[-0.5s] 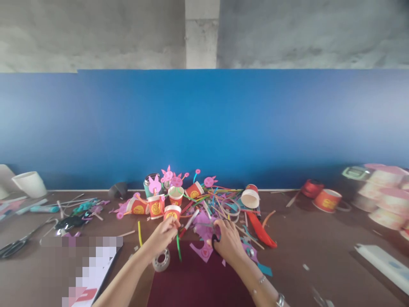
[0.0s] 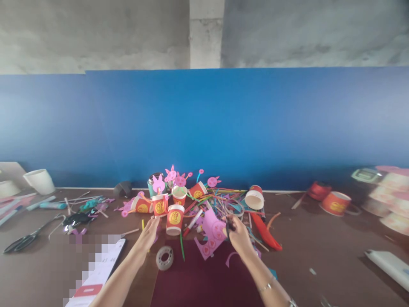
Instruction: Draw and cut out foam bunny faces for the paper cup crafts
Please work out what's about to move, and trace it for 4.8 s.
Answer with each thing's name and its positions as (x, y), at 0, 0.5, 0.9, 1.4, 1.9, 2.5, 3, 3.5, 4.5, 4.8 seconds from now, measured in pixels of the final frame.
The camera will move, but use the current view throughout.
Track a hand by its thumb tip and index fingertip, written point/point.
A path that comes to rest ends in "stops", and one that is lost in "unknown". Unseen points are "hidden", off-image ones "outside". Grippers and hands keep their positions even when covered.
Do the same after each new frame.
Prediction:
black-handled scissors: (228, 225) (241, 225) (218, 239) (217, 239) (217, 238) (216, 237) (219, 232) (215, 238) (212, 237) (212, 237)
pink foam sheet with drawn faces: (213, 231) (219, 218) (197, 193) (207, 202) (209, 201) (207, 202) (203, 209) stops
left hand: (160, 216)/(162, 219) (210, 236)/(205, 237) (196, 214)/(193, 221) (201, 220)/(199, 226) (200, 219)/(196, 225) (201, 220)/(197, 227) (203, 223)/(200, 229) stops
right hand: (225, 229)/(223, 220) (228, 218)/(230, 216) (208, 243)/(210, 243) (205, 240)/(208, 243) (204, 240)/(210, 245) (205, 242)/(213, 245) (208, 232)/(212, 237) (203, 239)/(207, 240) stops

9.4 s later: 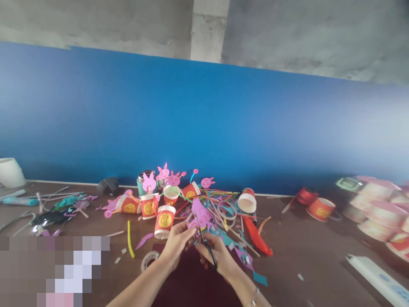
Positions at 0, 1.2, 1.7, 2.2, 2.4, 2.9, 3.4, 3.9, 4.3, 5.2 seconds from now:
right hand: (192, 245)/(199, 249) (193, 248)/(197, 250) (193, 246)/(199, 249) (192, 247)/(197, 249) (192, 247)/(198, 250) (193, 247)/(198, 251) (194, 246)/(199, 251) (195, 246)/(196, 251) (196, 248)/(198, 252) (197, 248)/(199, 232)

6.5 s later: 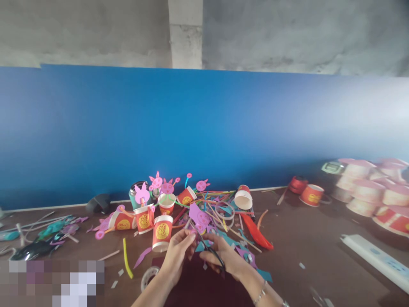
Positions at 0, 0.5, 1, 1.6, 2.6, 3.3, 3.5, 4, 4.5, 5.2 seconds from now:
black-handled scissors: (208, 248) (207, 248) (208, 248) (209, 248) (215, 239) (211, 244) stops
pink foam sheet with drawn faces: (199, 217) (199, 218) (199, 217) (199, 217) (192, 202) (197, 210) (199, 213) (204, 216) (206, 218) (210, 230)
small round pink foam cutout: (191, 232) (192, 232) (192, 233) (192, 233) (200, 260) stops
left hand: (197, 232)/(193, 241) (198, 234)/(194, 242) (199, 234)/(193, 242) (196, 234)/(191, 243) (193, 215)/(192, 222) (197, 224)/(192, 231) (199, 227)/(193, 233) (200, 230)/(193, 236) (196, 225)/(191, 228) (198, 225)/(193, 227)
right hand: (199, 255)/(198, 240) (198, 254)/(197, 241) (198, 254)/(199, 242) (200, 256)/(200, 246) (205, 242)/(205, 242) (202, 248)/(204, 253) (202, 249)/(203, 253) (203, 251)/(205, 255) (202, 248)/(203, 254) (203, 244)/(206, 250)

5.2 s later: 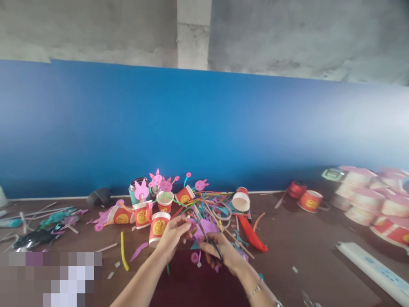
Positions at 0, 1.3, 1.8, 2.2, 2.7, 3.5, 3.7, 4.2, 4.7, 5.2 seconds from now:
left hand: (194, 223)/(189, 225) (197, 224)/(190, 227) (199, 226)/(192, 230) (199, 225)/(193, 228) (201, 228)/(194, 232) stops

